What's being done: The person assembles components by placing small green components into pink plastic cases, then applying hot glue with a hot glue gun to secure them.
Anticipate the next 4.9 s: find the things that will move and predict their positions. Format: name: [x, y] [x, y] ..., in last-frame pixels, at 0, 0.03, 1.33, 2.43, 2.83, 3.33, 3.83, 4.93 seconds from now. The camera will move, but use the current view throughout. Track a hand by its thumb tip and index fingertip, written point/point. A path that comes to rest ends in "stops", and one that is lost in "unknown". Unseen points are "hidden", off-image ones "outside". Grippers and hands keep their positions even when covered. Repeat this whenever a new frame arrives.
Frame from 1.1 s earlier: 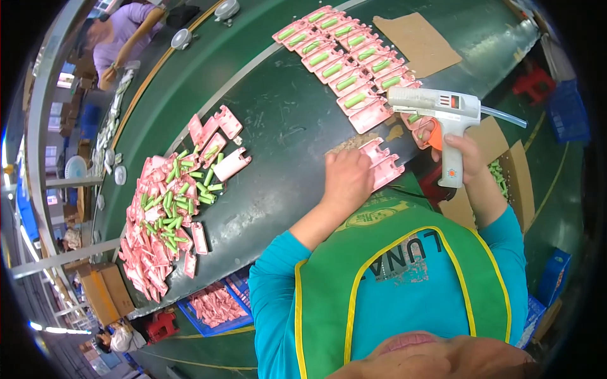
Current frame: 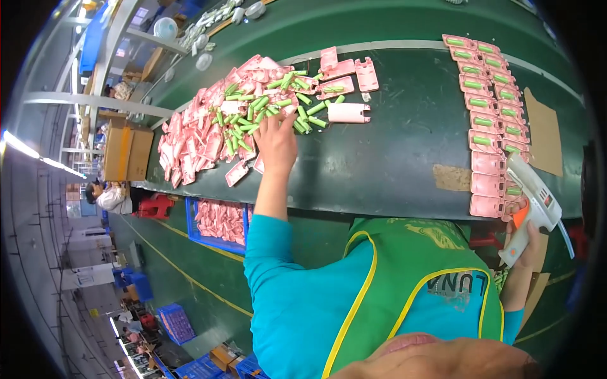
white hot glue gun: [536, 201] [536, 198] [532, 213] [530, 192] [534, 204] [536, 215] [530, 225] [521, 211]
green cylindrical battery: hidden hidden [387, 131] outside hidden hidden hidden hidden
green cylindrical battery: hidden hidden [408, 175] [408, 175] [408, 175] [412, 171] [485, 165] [486, 162]
left hand: [290, 129]/[294, 118] [289, 128]/[295, 116] [391, 135]/[393, 117] outside outside [405, 176]/[413, 169] [478, 169]/[485, 158] [478, 165]/[478, 160]
right hand: [531, 224]/[524, 203] [530, 222]/[523, 200] [523, 235]/[515, 211] [523, 213]/[517, 195] [525, 220]/[518, 199] [524, 238]/[518, 212] [518, 242]/[512, 221] [506, 226]/[509, 206]

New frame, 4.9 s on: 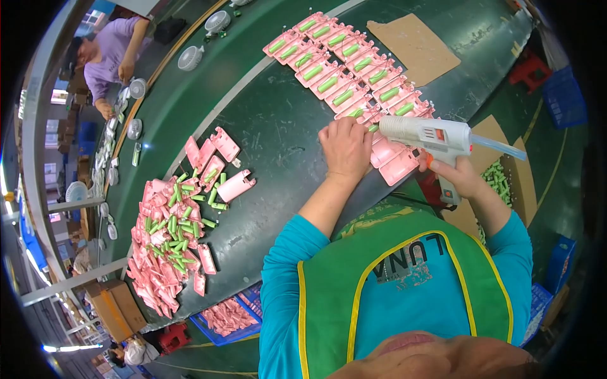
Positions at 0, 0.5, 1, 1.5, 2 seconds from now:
white hot glue gun: [438, 139] [447, 140] [455, 145] [445, 162] [449, 152]
left hand: [370, 135]/[365, 133] [343, 141]/[342, 136] [215, 218]/[213, 215] [212, 231]/[209, 220] [219, 217]/[212, 212]
right hand: [433, 166]/[424, 145] [443, 169]/[433, 154] [457, 174]/[441, 155] [443, 190]/[435, 175] [443, 182]/[440, 171]

